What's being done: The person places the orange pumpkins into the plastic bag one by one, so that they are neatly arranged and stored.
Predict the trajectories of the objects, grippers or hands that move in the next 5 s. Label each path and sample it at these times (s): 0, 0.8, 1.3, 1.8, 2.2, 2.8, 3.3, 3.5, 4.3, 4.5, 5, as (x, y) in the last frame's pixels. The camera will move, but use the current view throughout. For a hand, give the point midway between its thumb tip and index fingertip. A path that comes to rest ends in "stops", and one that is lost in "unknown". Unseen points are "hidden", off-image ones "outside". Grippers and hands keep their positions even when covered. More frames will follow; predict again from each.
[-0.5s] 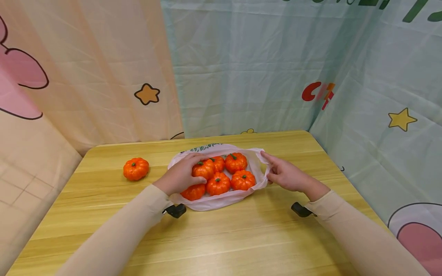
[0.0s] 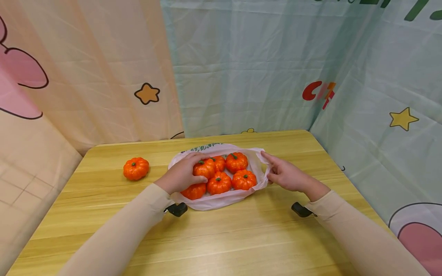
left hand: (207, 169) (206, 168) (206, 167) (197, 162) (163, 155) (142, 161) (134, 166) stops

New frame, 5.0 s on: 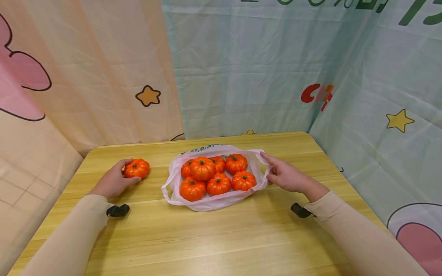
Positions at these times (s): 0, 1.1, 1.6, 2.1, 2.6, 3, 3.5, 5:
small orange pumpkin: (137, 169) (137, 169) (137, 169) (137, 161) (151, 151) (172, 149) (197, 150) (231, 164)
left hand: (134, 170) (134, 170) (134, 169) (134, 161) (149, 151) (169, 149) (195, 151) (231, 165)

